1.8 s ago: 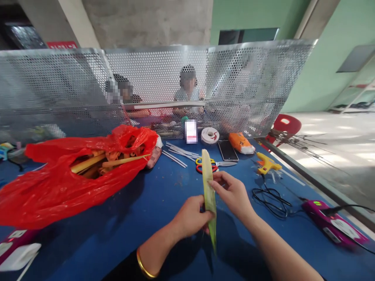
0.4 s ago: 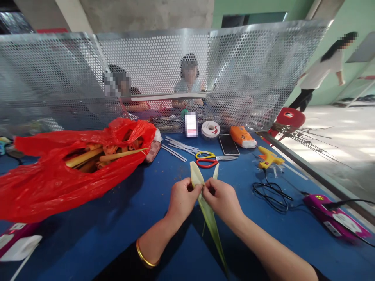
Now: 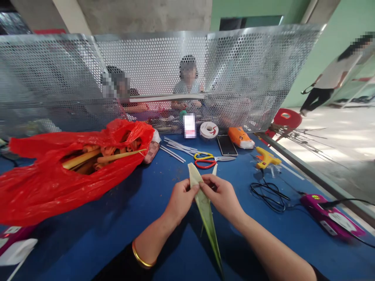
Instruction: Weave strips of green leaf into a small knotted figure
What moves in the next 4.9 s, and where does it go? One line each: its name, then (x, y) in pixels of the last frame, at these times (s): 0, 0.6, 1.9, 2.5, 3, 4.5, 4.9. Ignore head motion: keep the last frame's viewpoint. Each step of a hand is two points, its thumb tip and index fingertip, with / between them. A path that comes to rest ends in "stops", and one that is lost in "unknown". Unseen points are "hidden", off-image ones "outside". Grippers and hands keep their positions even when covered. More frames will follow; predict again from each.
wide green leaf: (205, 211) (205, 215) (202, 223) (203, 226) (205, 224) (203, 193) (193, 179)
left hand: (204, 185)/(204, 185) (199, 182)/(199, 185) (200, 182)/(202, 188) (197, 181)/(194, 192) (199, 181)/(195, 193) (196, 180)/(197, 182) (197, 179)/(195, 181)

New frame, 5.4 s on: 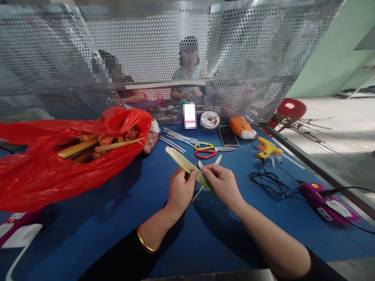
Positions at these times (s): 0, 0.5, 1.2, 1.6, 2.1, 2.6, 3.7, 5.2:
wide green leaf: (194, 170) (189, 167) (190, 163) (185, 159) (183, 161) (179, 158) (146, 156) (204, 191)
narrow green leaf strip: (211, 180) (212, 179) (212, 179) (212, 179) (211, 178) (209, 177) (217, 167) hidden
left hand: (196, 170)/(196, 171) (193, 167)/(194, 168) (200, 172)/(200, 173) (197, 170)/(198, 171) (196, 169)/(197, 171) (194, 167)/(195, 170) (177, 157)/(176, 159) (199, 177)/(199, 182)
right hand: (203, 169)/(201, 174) (203, 170)/(200, 176) (204, 170)/(199, 176) (203, 170)/(198, 172) (204, 169)/(198, 172) (205, 171)/(200, 174) (213, 165)/(209, 166) (204, 177)/(208, 183)

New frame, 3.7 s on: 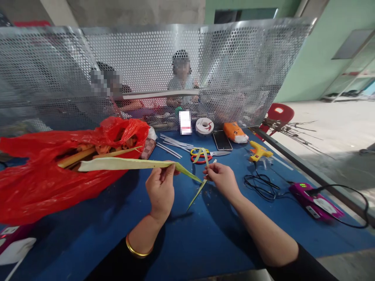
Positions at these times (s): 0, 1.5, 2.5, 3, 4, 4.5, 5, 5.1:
wide green leaf: (144, 164) (199, 196) (202, 202) (195, 204) (199, 216) (200, 216) stops
left hand: (173, 164)/(172, 165) (195, 182)/(195, 187) (198, 177)/(195, 185) (194, 176)/(190, 187) (199, 177)/(200, 183) (198, 176)/(198, 189) (196, 176)/(195, 187) (196, 176)/(197, 186)
right hand: (208, 170)/(204, 171) (200, 182)/(203, 187) (198, 178)/(201, 184) (198, 178)/(199, 181) (195, 176)/(198, 186) (198, 179)/(198, 187) (195, 176)/(205, 187) (195, 175)/(201, 187)

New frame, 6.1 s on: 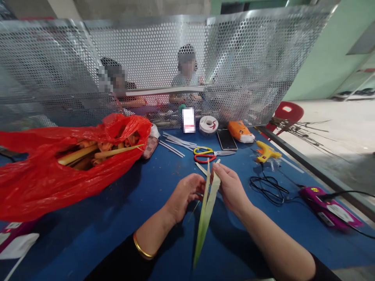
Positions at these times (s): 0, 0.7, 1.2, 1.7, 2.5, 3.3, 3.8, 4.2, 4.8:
wide green leaf: (206, 209) (193, 187) (196, 184) (196, 184) (196, 183) (194, 178) (192, 178) (191, 179) (189, 177)
left hand: (201, 174)/(206, 184) (194, 178)/(194, 174) (196, 175)/(195, 178) (195, 172)/(193, 177) (196, 174)/(194, 183) (195, 175)/(192, 182) (195, 179)/(196, 183) (193, 180)/(195, 184) (195, 174)/(193, 183)
right hand: (212, 163)/(213, 175) (191, 189)/(198, 188) (197, 180)/(202, 188) (197, 180)/(200, 185) (196, 181)/(199, 183) (198, 181)/(199, 184) (198, 184)/(200, 188) (197, 183)/(199, 189) (196, 186)/(199, 188)

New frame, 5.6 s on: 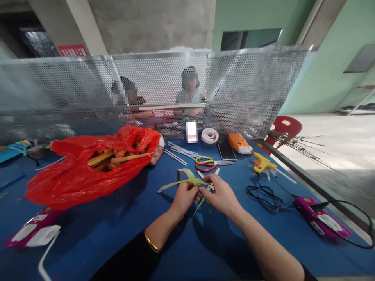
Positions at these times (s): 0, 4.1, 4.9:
orange tissue pack: (240, 144) (239, 136) (238, 135)
left hand: (202, 186)/(202, 190) (189, 179)/(187, 184) (189, 178)/(187, 183)
right hand: (202, 187)/(203, 183) (240, 125)/(244, 124) (250, 110)/(253, 109)

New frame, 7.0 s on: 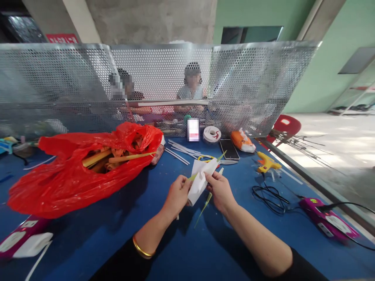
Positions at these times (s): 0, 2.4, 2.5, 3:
wide green leaf: (192, 179) (186, 176) (183, 173) (177, 177)
white paper tissue: (201, 179) hidden (222, 175) (194, 215)
left hand: (196, 178)/(190, 185) (194, 176)/(193, 182) (193, 175)/(191, 176) (183, 176)/(187, 175)

